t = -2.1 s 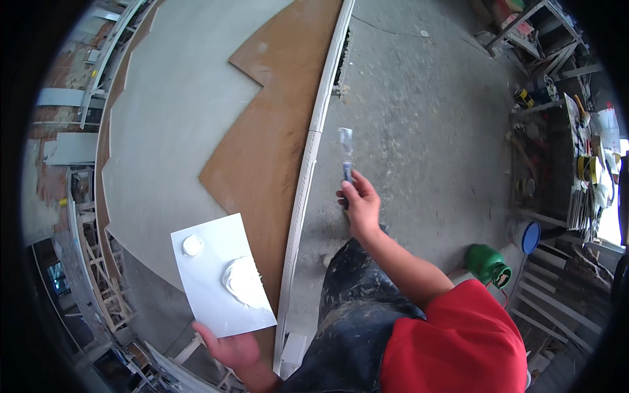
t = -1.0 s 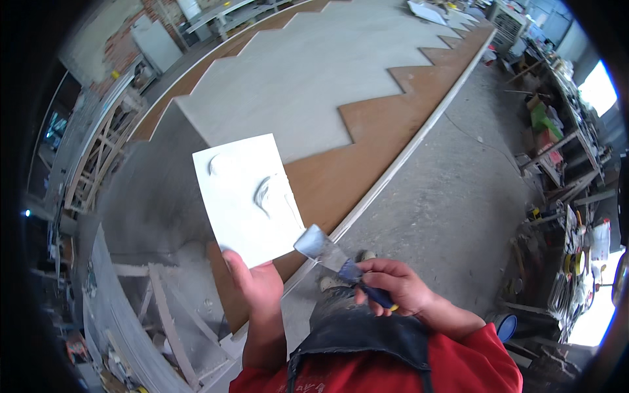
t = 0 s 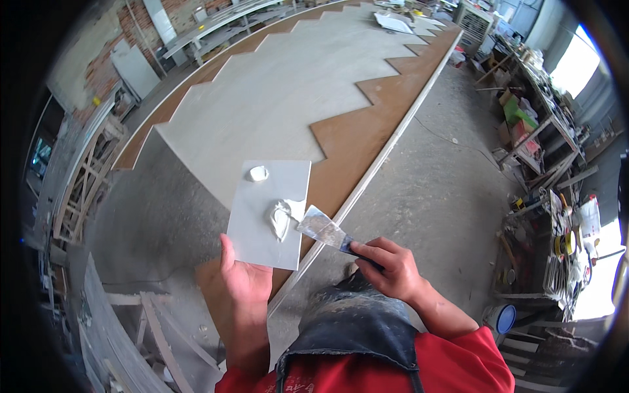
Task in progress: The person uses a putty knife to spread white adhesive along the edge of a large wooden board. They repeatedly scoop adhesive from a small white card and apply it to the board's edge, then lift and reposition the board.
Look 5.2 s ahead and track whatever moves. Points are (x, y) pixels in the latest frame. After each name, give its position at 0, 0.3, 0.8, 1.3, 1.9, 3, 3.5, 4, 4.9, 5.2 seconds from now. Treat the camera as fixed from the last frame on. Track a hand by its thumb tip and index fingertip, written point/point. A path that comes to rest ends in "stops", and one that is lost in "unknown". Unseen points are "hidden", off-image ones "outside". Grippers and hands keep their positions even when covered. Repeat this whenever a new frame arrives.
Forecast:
putty knife with blue handle: (344, 243) (340, 251) (358, 237) (398, 173) (386, 169) (280, 279) (385, 198) (385, 195) (358, 235) (356, 228)
white rectangular card with adhesive: (268, 213) (247, 232) (251, 233) (250, 235) (252, 226) (218, 256) (217, 267) (236, 266) hidden hidden
left hand: (220, 236)/(244, 215) (202, 257)/(220, 236) (204, 257)/(224, 238) (207, 244)/(227, 232) (210, 231)/(230, 222) (174, 280)/(191, 262) (177, 283)/(195, 267) (197, 282)/(212, 268) unknown
right hand: (361, 264)/(355, 247) (363, 272)/(354, 255) (377, 256)/(370, 241) (399, 178)/(398, 174) (384, 176)/(388, 172) (304, 293)/(290, 279) (387, 206)/(385, 200) (383, 204)/(385, 199) (356, 244)/(358, 236) (350, 239)/(355, 231)

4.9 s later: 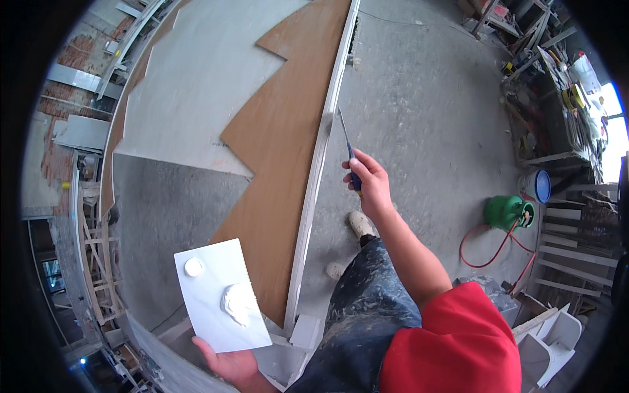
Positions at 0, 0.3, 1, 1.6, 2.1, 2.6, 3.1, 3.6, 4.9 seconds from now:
putty knife with blue handle: (350, 150) (343, 144) (311, 300) (342, 240) (346, 225) (347, 232) (347, 271) (341, 275) (331, 314)
white rectangular card with adhesive: hidden hidden (226, 304) (209, 295) (206, 299) (209, 297) (219, 292) (221, 295) (232, 307)
right hand: (352, 162)/(350, 152) (343, 159)/(345, 148) (340, 311)/(324, 296) (358, 257)/(353, 243) (348, 236)/(348, 223) (348, 248)/(355, 235) (351, 285)/(349, 271) (341, 288)/(346, 276) (331, 329)/(334, 314)

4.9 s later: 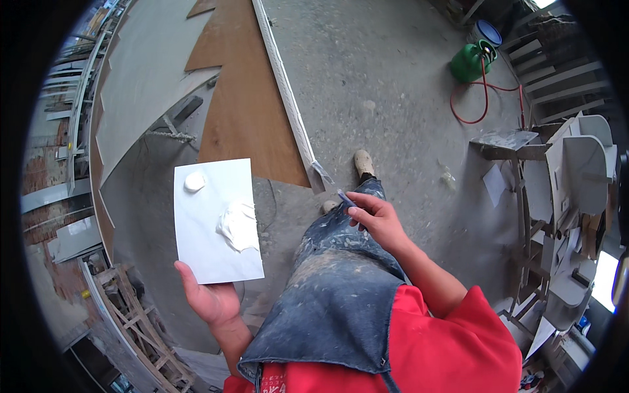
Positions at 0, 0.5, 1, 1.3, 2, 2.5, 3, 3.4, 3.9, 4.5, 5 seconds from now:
putty knife with blue handle: (341, 194) (349, 211) (319, 208) (229, 259) (129, 278) (126, 300) (111, 302) (96, 291) (79, 248) (69, 196) (76, 157)
white rectangular card with adhesive: (217, 222) (214, 223) (205, 231) (180, 260) (132, 306) (120, 326) (114, 311) (98, 300) (80, 252) (70, 184) (79, 122)
left hand: (171, 264)/(190, 235) (169, 264)/(187, 236) (170, 272)/(187, 245) (168, 301)/(170, 274) (143, 337)/(134, 320) (130, 344)/(127, 337) (112, 320)/(115, 313) (102, 315)/(99, 307) (79, 265)/(79, 256) (65, 190)/(69, 184) (71, 123)/(77, 119)
right hand: (351, 211)/(347, 196) (360, 228)/(359, 211) (341, 233)/(333, 208) (251, 267)/(229, 255) (125, 269)/(132, 278) (122, 296)/(126, 295) (108, 298)/(110, 299) (98, 289)/(95, 289) (80, 251)/(78, 248) (69, 202)/(68, 197) (73, 166)/(77, 159)

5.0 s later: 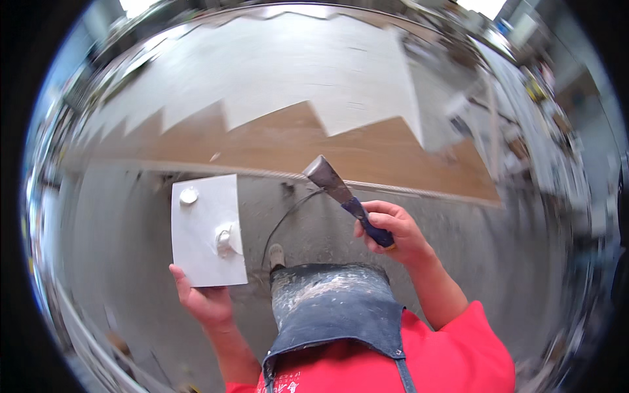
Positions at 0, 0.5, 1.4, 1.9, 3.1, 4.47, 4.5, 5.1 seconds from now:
putty knife with blue handle: (350, 203) (418, 306) (482, 286) (470, 290) (459, 318) (386, 314) (388, 312) (360, 305)
white rectangular card with adhesive: (207, 232) (231, 187) (274, 208) (266, 216) (229, 191) (172, 210) (172, 209) (169, 216)
left hand: (171, 269)/(187, 244) (181, 174)/(210, 174) (212, 171)/(251, 181) (197, 181)/(242, 187) (158, 157)/(203, 166) (118, 183)/(152, 187) (117, 183)/(151, 187) (110, 192)/(147, 195)
right hand: (374, 215)/(357, 207) (413, 322)/(415, 307) (478, 291)/(479, 287) (461, 295)/(465, 294) (453, 328)/(453, 317) (377, 320)/(385, 310) (377, 317)/(386, 309) (342, 308)/(356, 307)

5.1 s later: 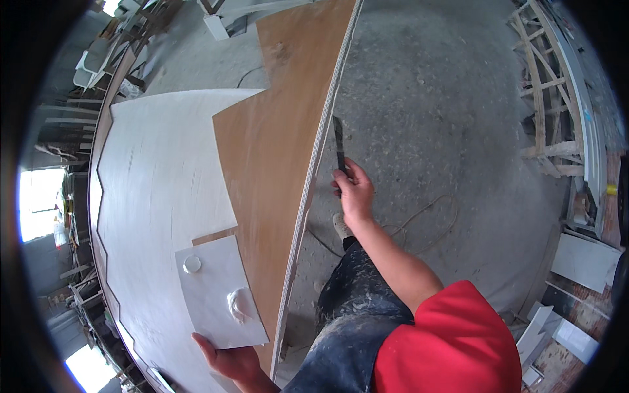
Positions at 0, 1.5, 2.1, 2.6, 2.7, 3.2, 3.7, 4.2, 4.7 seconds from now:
putty knife with blue handle: (340, 155) (324, 166) (317, 228) (272, 376) (277, 359) (314, 234) (315, 237) (305, 276) (297, 269)
white rectangular card with adhesive: (220, 294) hidden (216, 331) (215, 355) (214, 354) (210, 345) (212, 348) (217, 358) (217, 353)
right hand: (336, 172)/(343, 160) (322, 179)/(325, 166) (317, 244)/(319, 225) (291, 383)/(280, 378) (296, 365)/(288, 359) (314, 245)/(315, 231) (314, 250)/(318, 237) (305, 287)/(306, 272) (294, 283)/(300, 269)

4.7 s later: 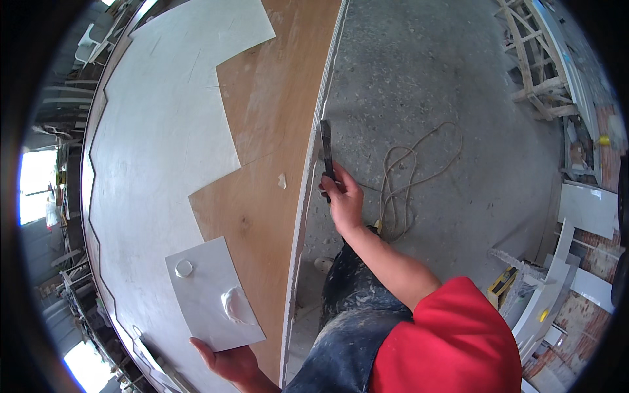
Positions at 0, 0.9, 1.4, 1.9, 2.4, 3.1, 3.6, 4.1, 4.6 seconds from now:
putty knife with blue handle: (327, 161) (275, 373) (341, 225) (332, 165) (333, 174) (311, 243) (313, 259) outside (308, 337)
white rectangular card with adhesive: (213, 296) (218, 355) (213, 339) (212, 330) (216, 330) (216, 336) (220, 353) (222, 385) (220, 384)
left hand: (191, 341)/(196, 312) (204, 381)/(208, 363) (196, 372)/(199, 349) (194, 365)/(198, 340) (198, 366)/(202, 341) (198, 373)/(203, 349) (207, 386)/(209, 364) outside/(218, 391) outside/(212, 392)
right hand: (325, 179)/(330, 163) (299, 380)/(283, 374) (348, 241)/(343, 222) (332, 179)/(333, 164) (330, 191)/(335, 177) (312, 260)/(312, 242) (310, 273)/(313, 257) outside (313, 348)/(310, 332)

